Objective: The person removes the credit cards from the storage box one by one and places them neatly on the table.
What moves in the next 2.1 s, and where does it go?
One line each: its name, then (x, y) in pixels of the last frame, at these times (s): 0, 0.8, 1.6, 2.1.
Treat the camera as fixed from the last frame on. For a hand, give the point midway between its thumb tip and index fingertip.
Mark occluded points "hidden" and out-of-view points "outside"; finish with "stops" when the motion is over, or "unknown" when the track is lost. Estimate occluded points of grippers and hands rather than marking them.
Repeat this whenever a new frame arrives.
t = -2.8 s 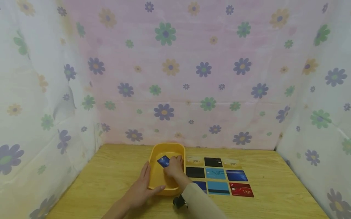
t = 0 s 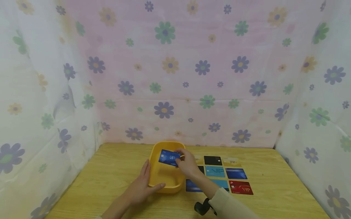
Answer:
dark blue VIP card: (170, 158) (186, 166) (196, 178) (197, 202)
right hand: (171, 156) (187, 163) (197, 177) (197, 198)

